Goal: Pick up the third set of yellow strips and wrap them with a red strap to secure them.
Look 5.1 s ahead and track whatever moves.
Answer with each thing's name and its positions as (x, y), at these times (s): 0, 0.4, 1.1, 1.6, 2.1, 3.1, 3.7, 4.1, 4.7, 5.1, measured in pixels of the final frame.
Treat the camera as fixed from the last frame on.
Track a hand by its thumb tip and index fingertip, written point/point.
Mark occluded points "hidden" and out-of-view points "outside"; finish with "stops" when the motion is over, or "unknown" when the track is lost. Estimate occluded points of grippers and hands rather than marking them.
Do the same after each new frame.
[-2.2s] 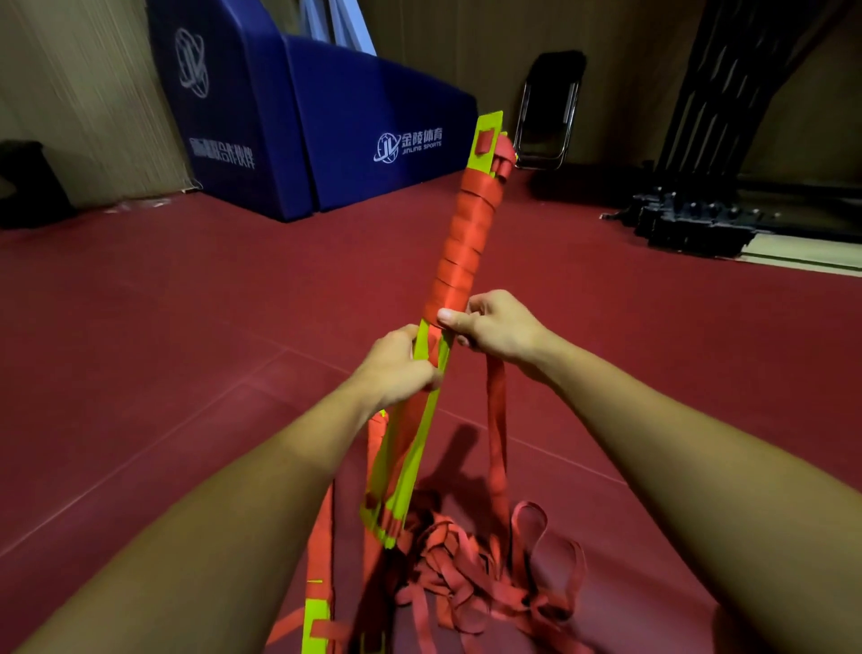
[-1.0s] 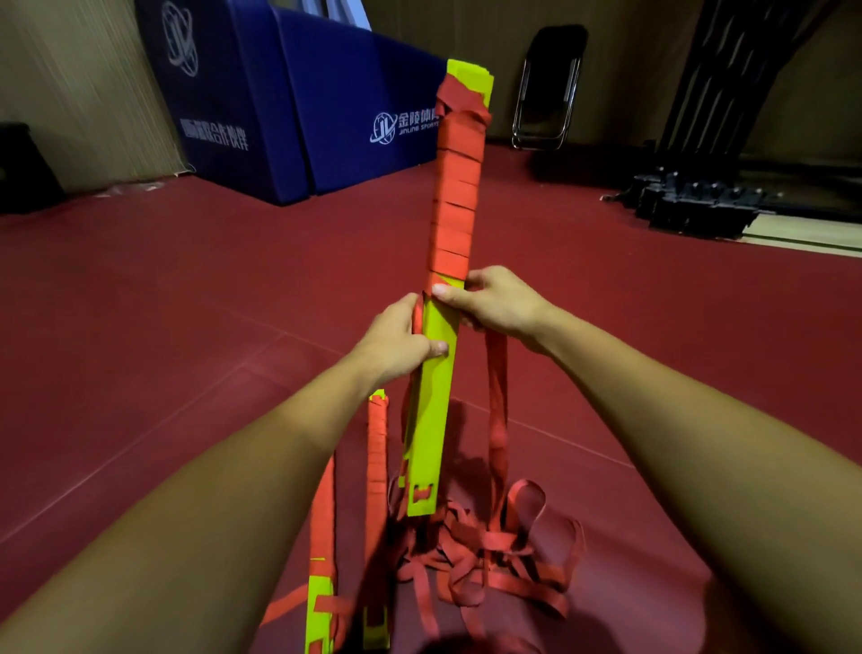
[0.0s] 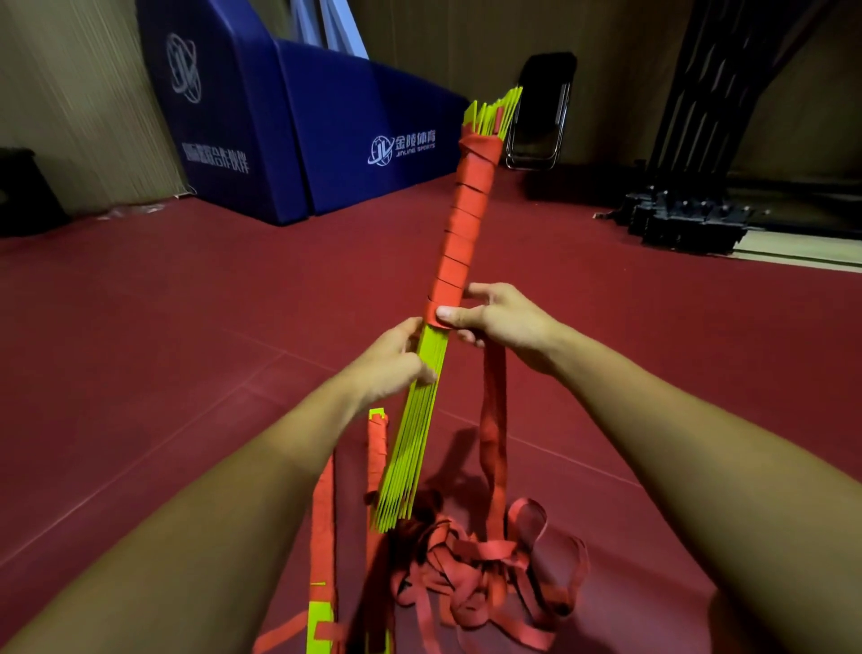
left hand: (434, 379)/(442, 337) (435, 377)/(429, 359) (423, 383)/(442, 350) (430, 376)/(443, 344) (455, 379)/(427, 329) (445, 374)/(412, 356) (443, 385)/(437, 355) (438, 385)/(428, 354) (425, 380)/(419, 336) (450, 367)/(412, 354)
right hand: (434, 312)/(437, 310) (441, 317)/(433, 295) (438, 319)/(443, 331) (443, 306)/(470, 343) (428, 305)/(451, 342) (467, 344)/(459, 341) (459, 334)/(470, 355) (436, 326)/(445, 342) (432, 317)/(442, 325) (425, 306)/(454, 326)

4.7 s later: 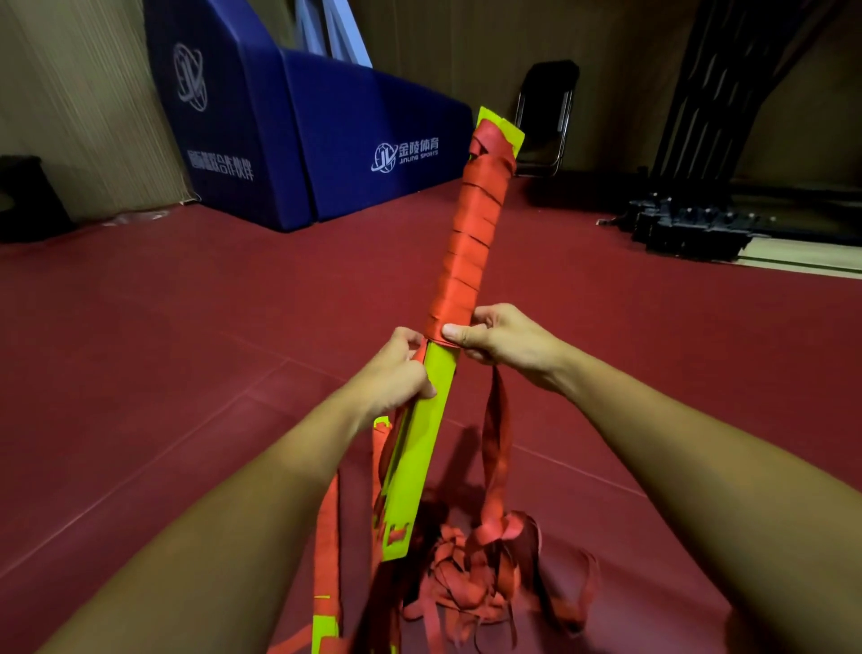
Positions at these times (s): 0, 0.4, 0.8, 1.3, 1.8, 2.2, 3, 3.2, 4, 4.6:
bundle of yellow strips: (446, 337) (439, 337) (441, 330) (448, 314) (449, 324) (448, 343) (459, 316) (467, 324) (459, 351) (473, 332)
left hand: (434, 392)/(427, 347) (458, 378)/(420, 365) (455, 376)/(429, 351) (462, 380)/(432, 353) (445, 381)/(453, 365) (452, 384)/(443, 364) (468, 374)/(439, 359) (472, 382)/(461, 368) (463, 416)/(467, 398) (478, 402)/(436, 372)
right hand: (441, 329)/(451, 336) (433, 317)/(463, 337) (448, 324)/(467, 344) (439, 310)/(447, 324) (450, 316)/(470, 329) (457, 337)/(469, 351) (456, 308)/(476, 328) (466, 323)/(476, 337) (468, 333)/(483, 346) (467, 310)/(483, 332)

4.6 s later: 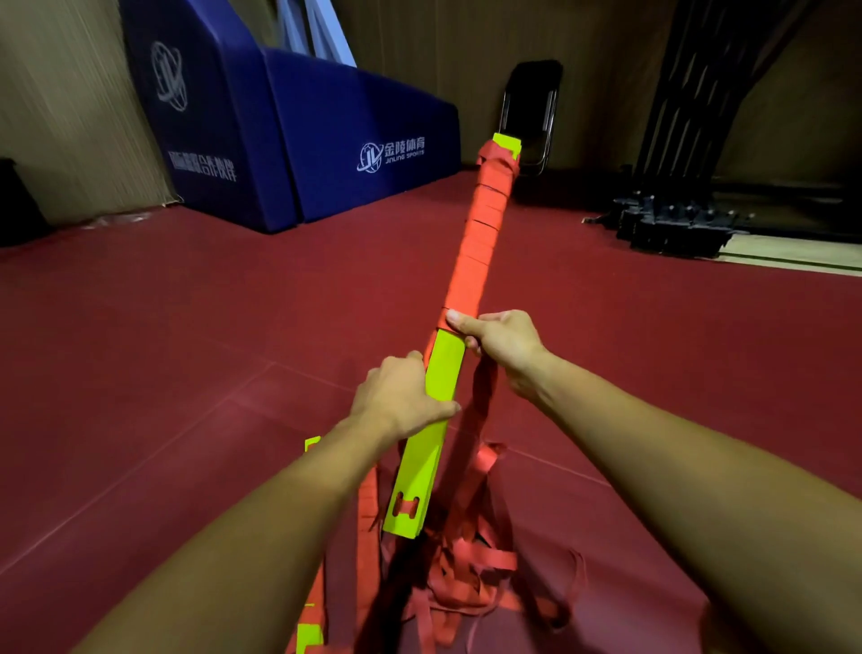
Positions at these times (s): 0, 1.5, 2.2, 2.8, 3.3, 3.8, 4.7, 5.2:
bundle of yellow strips: (451, 334) (452, 342) (440, 342) (434, 335) (424, 336) (424, 321) (411, 321) (422, 307)
long red strap: (483, 458) (481, 460) (463, 456) (469, 456) (467, 457) (479, 452) (459, 448) (460, 443)
left hand: (457, 404)/(416, 375) (435, 399)/(445, 349) (455, 380)/(444, 341) (438, 369)/(425, 338) (434, 362)/(416, 342) (434, 354)/(410, 326) (422, 354)/(403, 317) (434, 345)/(415, 303)
right hand: (445, 312)/(461, 334) (445, 363)/(440, 354) (460, 366)/(460, 361) (464, 353)/(456, 353) (469, 353)/(454, 354) (474, 330)/(456, 343) (480, 351)/(454, 332) (499, 336)/(474, 327)

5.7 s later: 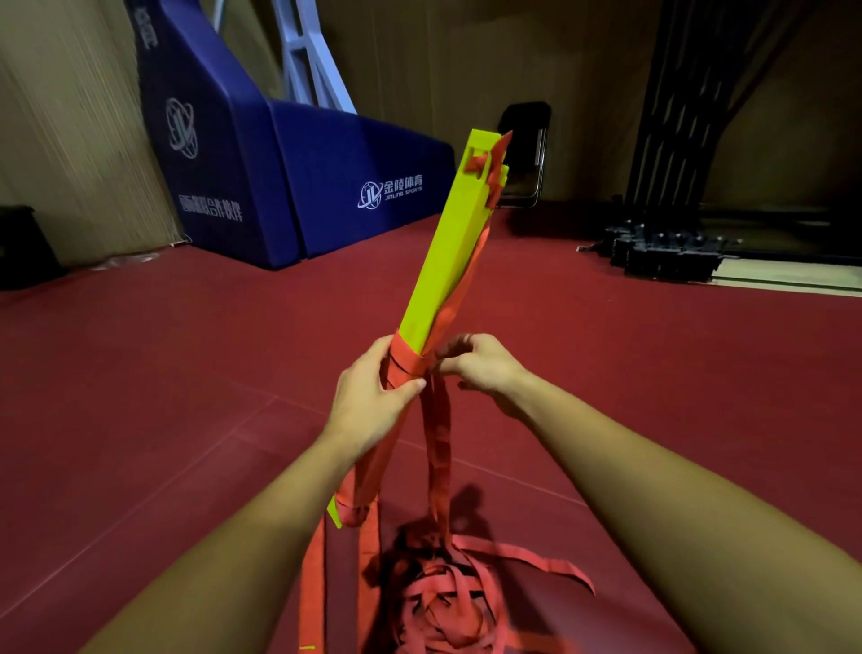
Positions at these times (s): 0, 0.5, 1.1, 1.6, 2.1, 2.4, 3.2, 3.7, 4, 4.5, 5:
bundle of yellow strips: (412, 345) (411, 347) (408, 350) (397, 364) (411, 360) (410, 366) (417, 369) (414, 370) (423, 370) (423, 366) (429, 366)
long red strap: (439, 472) (461, 479) (442, 482) (448, 474) (461, 467) (460, 475) (463, 473) (467, 470) (465, 468) (472, 467) (480, 468)
left hand: (422, 384)/(411, 343) (421, 387)/(409, 353) (417, 393)/(402, 364) (411, 396)/(392, 382) (431, 397)/(395, 380) (426, 393)/(388, 370) (441, 413)/(402, 383) (431, 397)/(396, 384) (433, 407)/(441, 377) (444, 401)/(410, 381) (443, 404)/(413, 391)
right hand: (435, 370)/(433, 358) (440, 358)/(431, 358) (439, 383)/(433, 376) (429, 365)/(428, 372) (394, 343)/(439, 370) (395, 336)/(430, 376) (409, 341)/(438, 375) (406, 339)/(439, 374) (420, 330)/(439, 366) (412, 332)/(447, 361) (421, 332)/(453, 364)

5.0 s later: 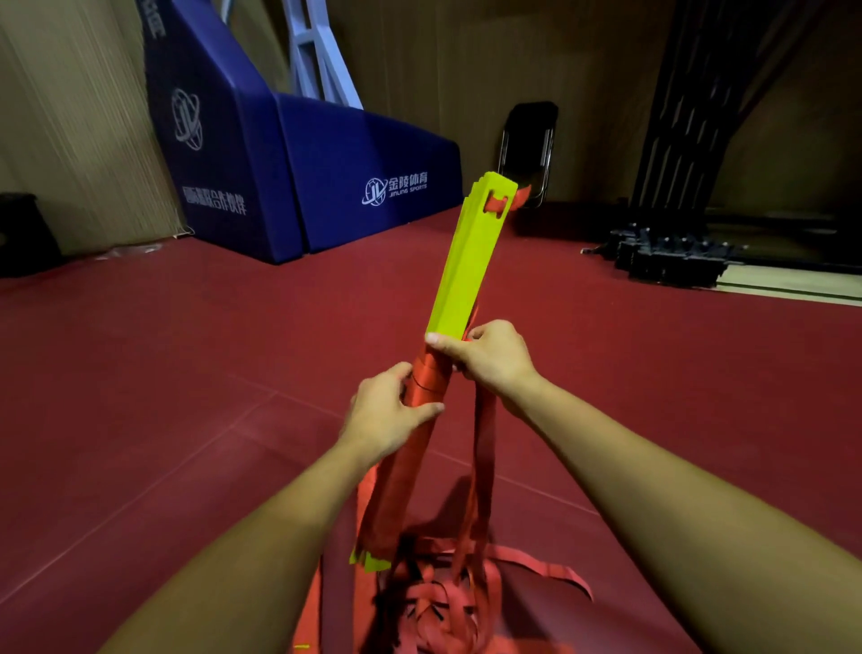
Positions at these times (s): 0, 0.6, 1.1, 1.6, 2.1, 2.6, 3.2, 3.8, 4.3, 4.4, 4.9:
bundle of yellow strips: (434, 367) (431, 370) (435, 375) (428, 374) (421, 373) (433, 388) (428, 391) (419, 390) (429, 394) (431, 396) (424, 397)
left hand: (446, 405)/(416, 392) (446, 411)/(432, 384) (449, 415)/(438, 385) (442, 414)/(425, 391) (441, 416)/(414, 379) (447, 428)/(441, 386) (445, 428)/(441, 382) (449, 429)/(402, 383) (449, 418)/(423, 388) (444, 419)/(430, 377) (448, 425)/(430, 373)
right hand: (426, 332)/(457, 365) (432, 330)/(453, 358) (441, 315)/(451, 347) (423, 320)/(459, 359) (428, 325)/(449, 361) (441, 321)/(462, 356) (431, 326)/(450, 359) (421, 327)/(461, 365) (423, 334)/(458, 371) (425, 335)/(461, 373) (435, 338)/(462, 370)

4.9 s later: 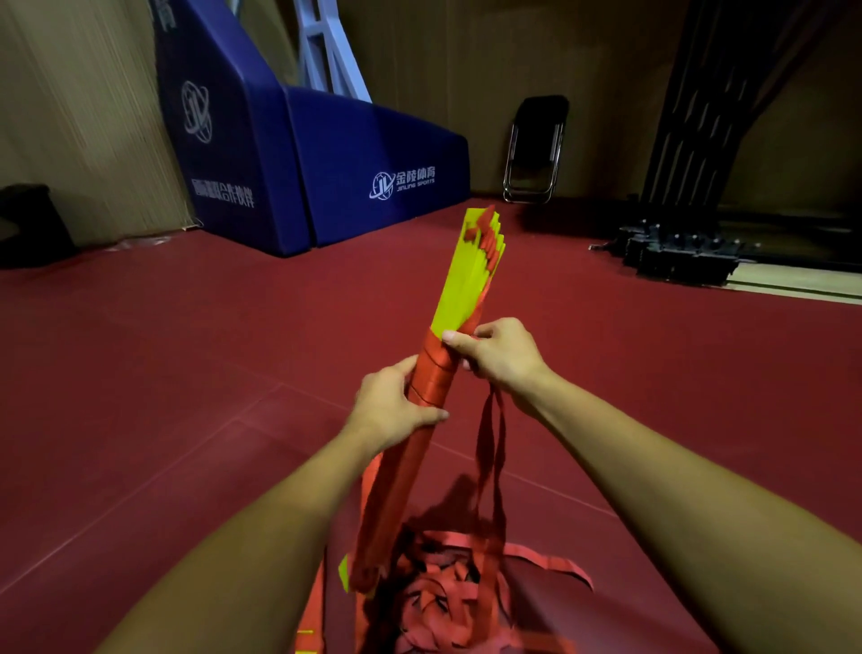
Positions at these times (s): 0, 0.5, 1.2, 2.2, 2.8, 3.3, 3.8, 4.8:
bundle of yellow strips: (428, 388) (435, 386) (432, 392) (439, 405) (438, 393) (434, 389) (427, 387) (416, 386)
long red strap: (490, 472) (486, 474) (484, 484) (498, 488) (489, 483) (482, 476) (469, 474) (460, 469)
left hand: (452, 416)/(434, 365) (431, 418)/(434, 391) (437, 415)/(430, 379) (470, 398)/(431, 384) (451, 413)/(456, 374) (463, 406)/(438, 377) (449, 400)/(425, 372) (440, 397)/(423, 365)
right hand: (440, 330)/(466, 362) (436, 320)/(470, 355) (430, 329)/(463, 363) (434, 327)/(471, 361) (439, 321)/(464, 356) (434, 317)/(466, 351) (418, 313)/(461, 355) (416, 315)/(439, 339)

